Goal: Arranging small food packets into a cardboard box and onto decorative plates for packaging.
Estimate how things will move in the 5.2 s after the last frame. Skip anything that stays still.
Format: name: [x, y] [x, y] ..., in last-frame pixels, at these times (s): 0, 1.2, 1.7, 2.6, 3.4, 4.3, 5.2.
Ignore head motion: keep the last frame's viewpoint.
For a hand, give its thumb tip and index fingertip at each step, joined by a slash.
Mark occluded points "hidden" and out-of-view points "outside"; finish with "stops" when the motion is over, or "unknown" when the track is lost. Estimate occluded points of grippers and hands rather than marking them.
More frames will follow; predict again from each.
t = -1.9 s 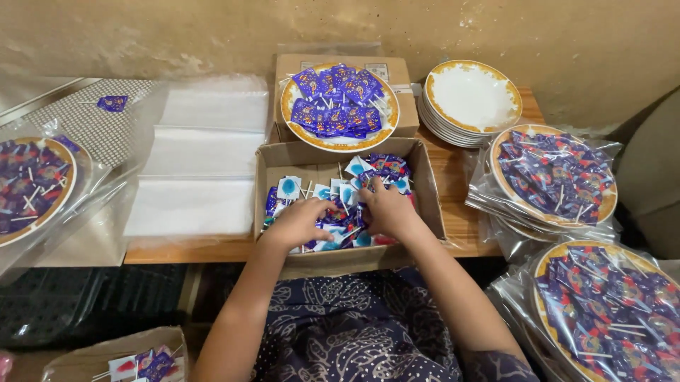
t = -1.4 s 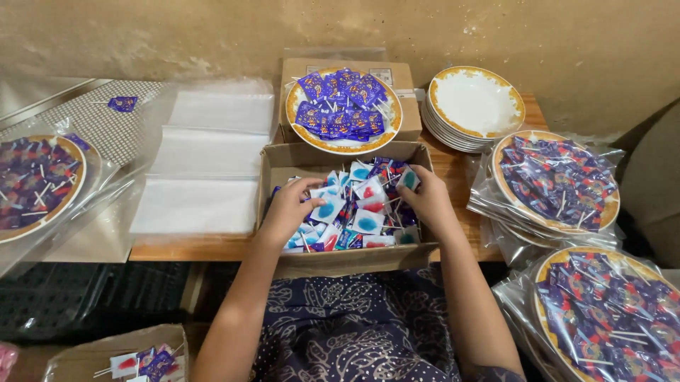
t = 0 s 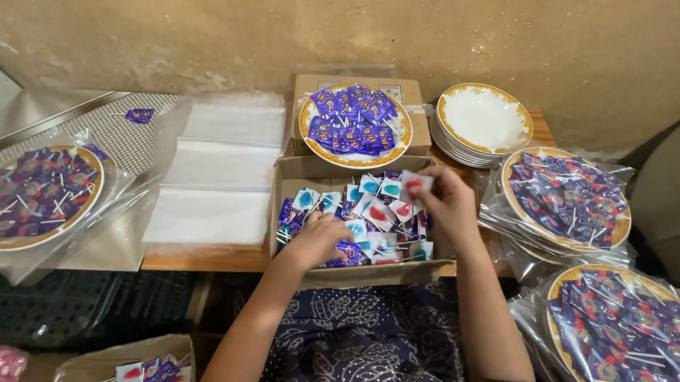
purple-wrapped red lollipop: [415, 186] [390, 147] stops
purple-wrapped red lollipop: hidden [329, 206] [326, 149] [342, 143] [333, 126] [332, 137] [334, 136]
left hand: [345, 262]/[350, 244] [331, 210]/[334, 203] [317, 158]/[322, 154] [347, 152]/[339, 145] [351, 157]/[342, 134] [330, 144]/[326, 135] [359, 160]/[344, 141]
right hand: [412, 193]/[420, 173] [391, 152]/[393, 149] [382, 165]/[387, 153] stops

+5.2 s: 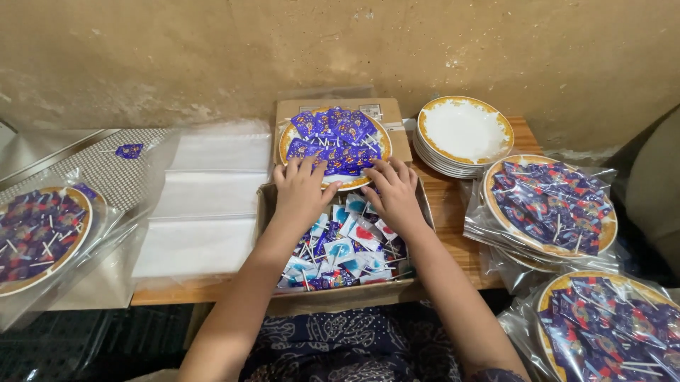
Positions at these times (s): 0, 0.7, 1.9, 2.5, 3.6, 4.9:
left hand: [338, 181]/[324, 164] [328, 245]/[330, 238] [320, 210]/[322, 209] [319, 226]/[315, 208] [324, 225]/[329, 216] [325, 190]/[328, 188]
right hand: [362, 187]/[366, 171] [365, 243]/[361, 232] [359, 178]/[361, 171] [384, 237]/[378, 223] [362, 184]/[357, 185] [345, 189]/[346, 177]

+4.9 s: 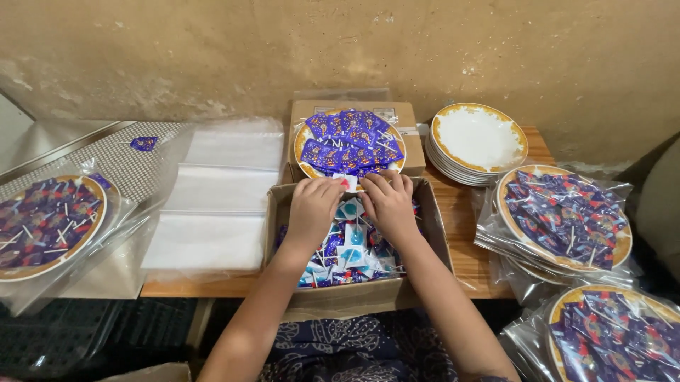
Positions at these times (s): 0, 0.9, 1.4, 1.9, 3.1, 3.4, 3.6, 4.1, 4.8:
purple-wrapped red lollipop: hidden hidden hidden hidden [396, 241] [396, 236] [398, 228] [406, 235] [411, 234]
purple-wrapped red lollipop: hidden hidden hidden hidden hidden hidden hidden [338, 226] [324, 179]
left hand: [340, 193]/[344, 191] [348, 189]/[348, 188] [352, 197]/[352, 181] [329, 209]/[339, 204] [322, 232]/[322, 223] [312, 220]/[318, 203] [338, 251]/[339, 244] [335, 239]/[340, 227] [313, 186]/[321, 182]
right hand: [360, 193]/[361, 181] [359, 193]/[361, 180] [382, 185]/[378, 174] [407, 203]/[403, 203] [401, 241]/[403, 228] [405, 239]/[395, 235] [409, 250]/[395, 221] [400, 239]/[404, 233] [401, 239]/[406, 235]

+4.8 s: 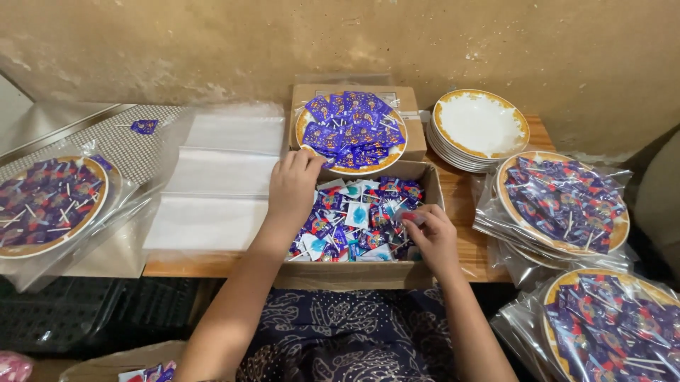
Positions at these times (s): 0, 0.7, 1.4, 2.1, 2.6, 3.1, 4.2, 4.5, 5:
purple-wrapped red lollipop: [411, 216] [411, 207] [381, 155] [381, 153] [381, 153] [381, 153] hidden hidden hidden
purple-wrapped red lollipop: hidden hidden hidden hidden hidden hidden [353, 159] [343, 162] [339, 160]
left hand: [314, 167]/[322, 163] [336, 172]/[334, 157] [345, 182]/[341, 158] [316, 194]/[312, 170] [322, 229]/[322, 207] [298, 204]/[308, 194] [326, 231]/[327, 221] stops
right hand: [400, 221]/[406, 218] [416, 208]/[417, 202] [388, 162]/[385, 157] [410, 168]/[412, 173] [383, 211]/[383, 206] [339, 201]/[329, 193] [372, 166]/[367, 159] [350, 165]/[346, 166] [345, 164]/[345, 164]

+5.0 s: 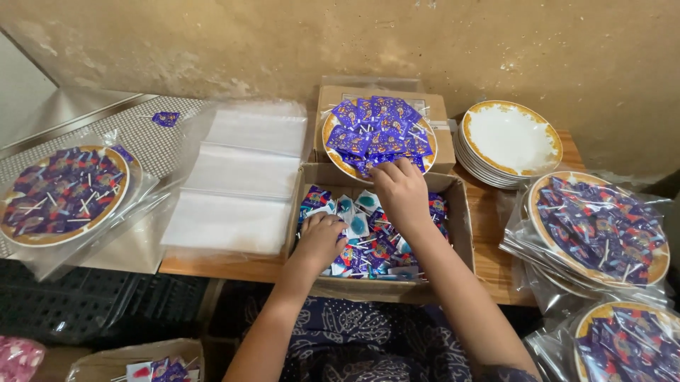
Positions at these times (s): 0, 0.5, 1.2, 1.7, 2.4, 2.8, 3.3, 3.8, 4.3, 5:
purple-wrapped red lollipop: hidden hidden hidden hidden hidden [353, 240] [338, 209] [344, 166] [349, 164] [354, 164]
purple-wrapped red lollipop: hidden hidden hidden hidden hidden hidden [413, 190] [443, 187] [448, 179] [395, 169]
left hand: [346, 239]/[347, 228] [346, 238]/[347, 227] [358, 266]/[366, 268] [338, 236]/[338, 219] [347, 253]/[346, 238] [350, 238]/[347, 233] [353, 232]/[345, 204] [347, 174]/[345, 162] [349, 172]/[354, 169] [354, 182]/[357, 169]
right hand: [373, 174]/[373, 174] [357, 185]/[364, 171] [405, 277]/[401, 277] [401, 245]/[395, 232] [362, 253]/[367, 245] [369, 252]/[373, 238] [430, 210]/[421, 176] [453, 200]/[451, 178] [449, 186]/[456, 179] [402, 176]/[395, 174]

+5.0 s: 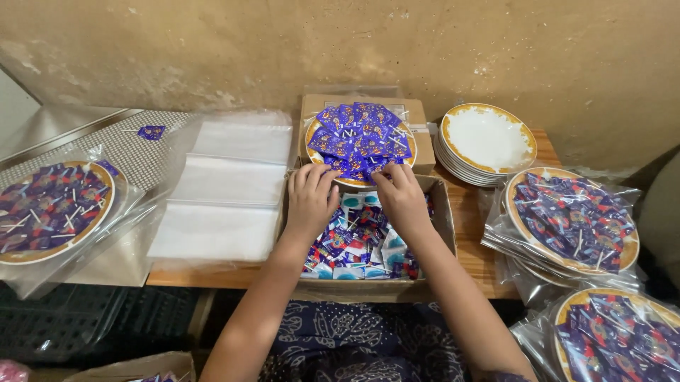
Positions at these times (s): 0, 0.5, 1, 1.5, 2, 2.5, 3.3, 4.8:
gold-rimmed plate of purple lollipops: [360, 144] [359, 144] [361, 144] [361, 155] [361, 155] [365, 154] [373, 133] [373, 135]
clear plastic bag: [353, 122] [353, 122] [353, 122] [356, 131] [351, 138] [344, 143] [366, 208] [371, 151]
left hand: [337, 186]/[339, 173] [316, 177]/[310, 156] [332, 169]/[303, 144] [317, 173]/[291, 144] [311, 179]/[300, 157] [326, 188]/[332, 186] [311, 243]/[321, 238] [311, 186]/[297, 173]
right hand: [382, 178]/[376, 177] [402, 165]/[410, 154] [393, 166]/[409, 161] [391, 178]/[405, 162] [393, 179]/[404, 171] [391, 179]/[405, 169] [387, 156]/[406, 150] [429, 187]/[426, 185]

